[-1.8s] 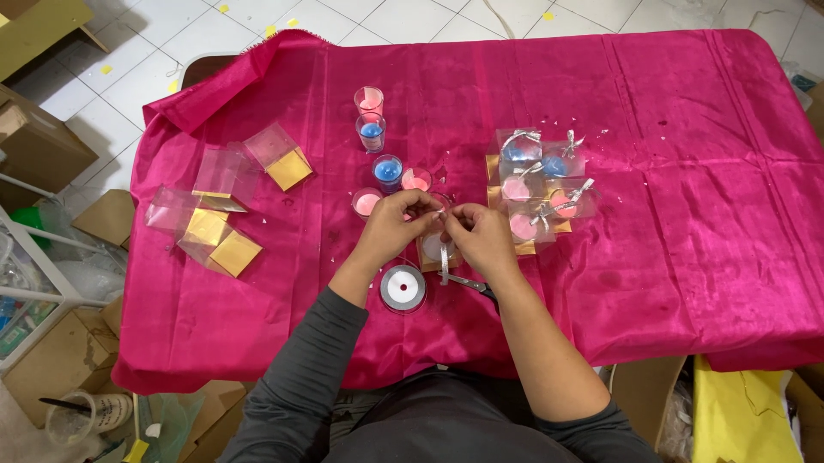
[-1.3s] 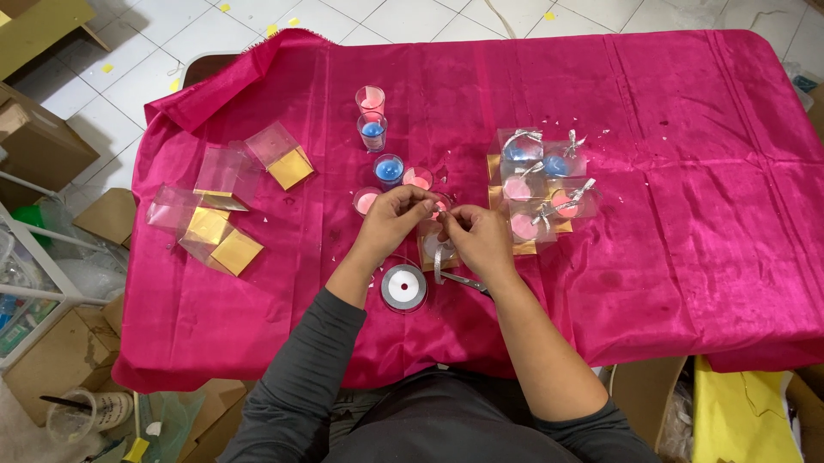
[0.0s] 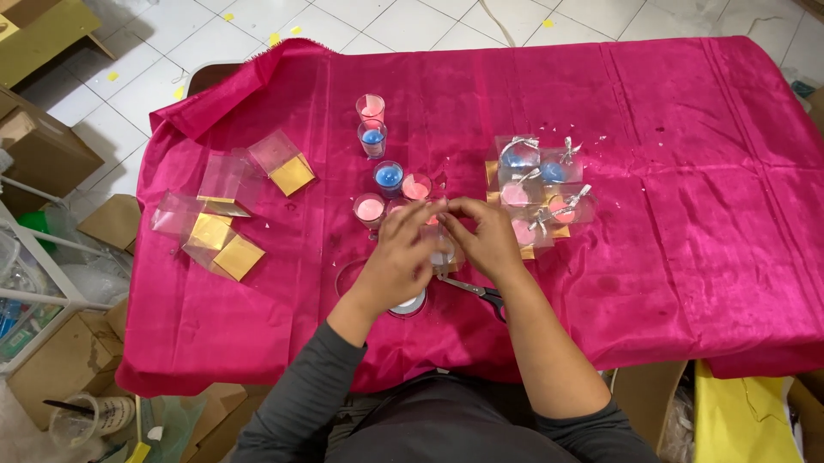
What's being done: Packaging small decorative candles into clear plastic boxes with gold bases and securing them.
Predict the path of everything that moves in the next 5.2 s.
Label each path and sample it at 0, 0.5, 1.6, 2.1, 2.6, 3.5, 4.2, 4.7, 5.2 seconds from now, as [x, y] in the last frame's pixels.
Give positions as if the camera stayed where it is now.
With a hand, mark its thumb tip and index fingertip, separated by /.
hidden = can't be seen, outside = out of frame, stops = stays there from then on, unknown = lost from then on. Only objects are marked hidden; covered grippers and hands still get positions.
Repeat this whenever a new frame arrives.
silver ribbon piece: [442, 223] [444, 220] [440, 229] [440, 226] [442, 216] [447, 229] [453, 235] [449, 219] [446, 219]
left hand: [425, 254]/[446, 248] [437, 264]/[449, 258] [439, 234]/[441, 227] [443, 228]/[442, 224] [434, 221]/[440, 209] [435, 258]/[448, 261] [444, 242]/[442, 233] [451, 227]/[452, 218] [451, 220]/[443, 201]
right hand: [439, 217]/[437, 211] [441, 217]/[438, 212] [443, 209]/[441, 206] [439, 207]/[440, 205] [444, 206]/[444, 206] [441, 213]/[445, 212] [443, 217]/[446, 214] [447, 208]/[450, 200] [448, 215]/[448, 211]

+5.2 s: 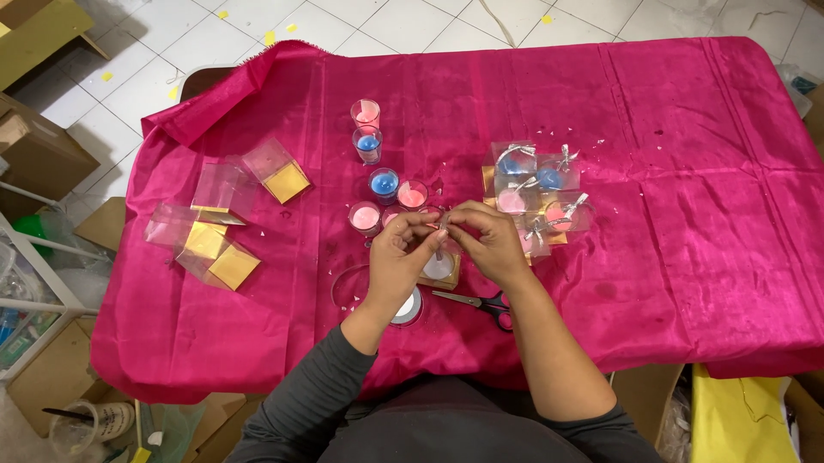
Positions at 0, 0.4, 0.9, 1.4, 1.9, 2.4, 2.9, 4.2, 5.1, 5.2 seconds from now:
silver ribbon piece: [440, 231] [438, 233] [440, 231] [437, 236] [439, 237] [435, 238] [433, 237] [431, 245] [421, 249] [421, 251]
left hand: [445, 234]/[437, 214] [436, 231]/[434, 226] [440, 237]/[442, 233] [433, 233]/[434, 234] [433, 232]/[433, 232] [428, 232]/[428, 233] [397, 236]/[401, 240] [389, 253]/[391, 255] [399, 267]/[390, 235] [425, 274]/[402, 230]
right hand: [442, 227]/[442, 223] [441, 227]/[433, 221] [441, 217]/[440, 223] [439, 243]/[435, 236] [439, 248]/[439, 241] [437, 232]/[442, 227] [471, 226]/[472, 231] [478, 232]/[479, 236] [463, 246]/[454, 235] [443, 252]/[446, 228]

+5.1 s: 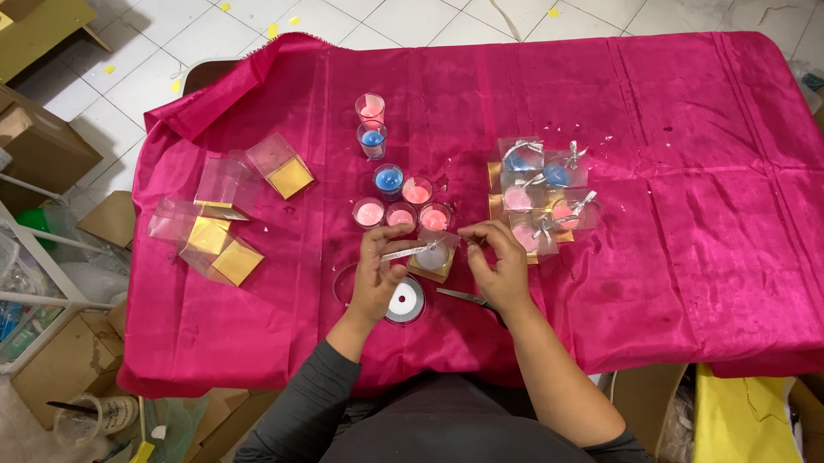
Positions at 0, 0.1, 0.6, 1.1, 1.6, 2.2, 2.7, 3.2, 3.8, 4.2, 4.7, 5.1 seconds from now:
left hand: [404, 265]/[396, 233] [430, 272]/[408, 228] [437, 251]/[435, 243] [435, 257]/[435, 251] [435, 253]/[434, 251] [432, 252]/[423, 258] [429, 254]/[418, 259] [431, 266]/[427, 263] [432, 267]/[430, 261] [429, 266]/[429, 260] [427, 263]/[424, 258] [428, 258]/[420, 255]
right hand: [469, 244]/[460, 233] [449, 250]/[452, 226] [444, 254]/[449, 239] [447, 254]/[446, 252] [446, 251]/[445, 250] [455, 247]/[452, 247] [458, 248]/[455, 247] [453, 259]/[454, 255] [446, 267]/[441, 254] [449, 269]/[440, 254] [442, 261]/[441, 254] [448, 255]/[449, 255]

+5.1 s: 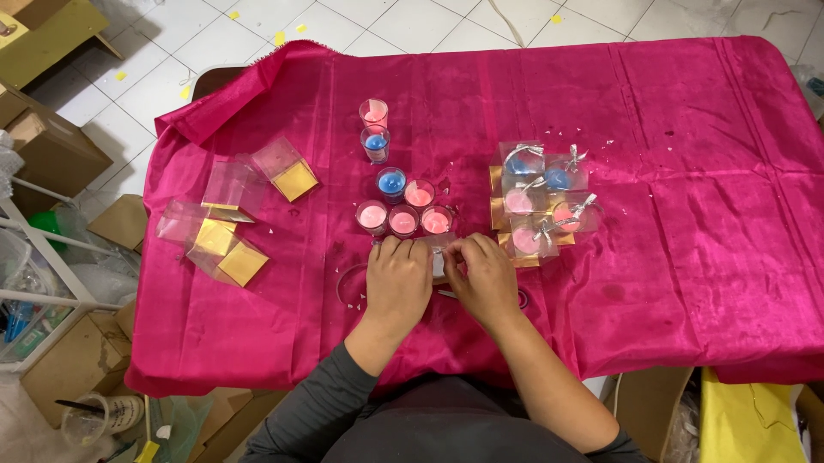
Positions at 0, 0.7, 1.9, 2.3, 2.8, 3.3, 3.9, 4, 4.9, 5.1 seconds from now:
left hand: [429, 259]/[421, 256] [426, 260]/[420, 253] [439, 266]/[436, 262] [437, 259]/[437, 256] stops
right hand: [449, 256]/[449, 256] [451, 254]/[453, 253] [451, 276]/[457, 271] [447, 279]/[449, 268] [441, 261]/[441, 260] [444, 258]/[443, 255] stops

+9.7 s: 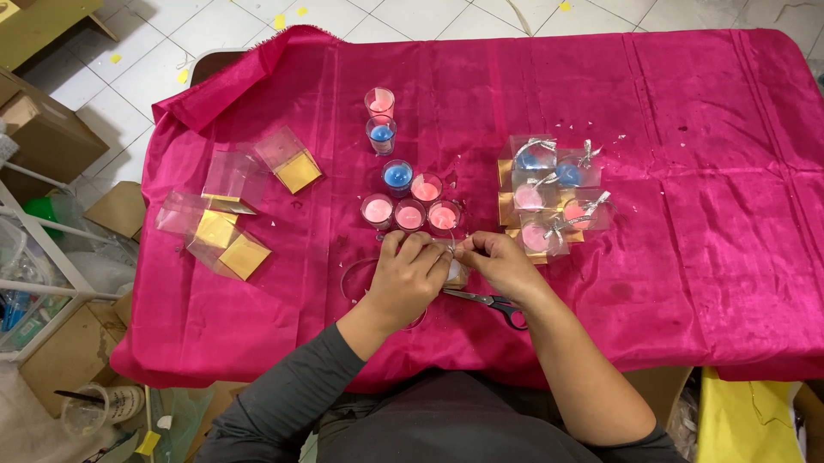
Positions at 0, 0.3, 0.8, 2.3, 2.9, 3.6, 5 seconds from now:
left hand: [447, 256]/[446, 257] [450, 255]/[448, 255] [448, 265]/[449, 261] [438, 267]/[438, 264] [445, 272]/[443, 264] [446, 271]/[442, 270] [435, 268]/[446, 248]
right hand: [454, 253]/[454, 260] [454, 253]/[455, 261] [449, 249]/[450, 255] [455, 257]/[455, 257] [453, 258]/[453, 257] [455, 258]/[454, 260] [464, 270]/[461, 238]

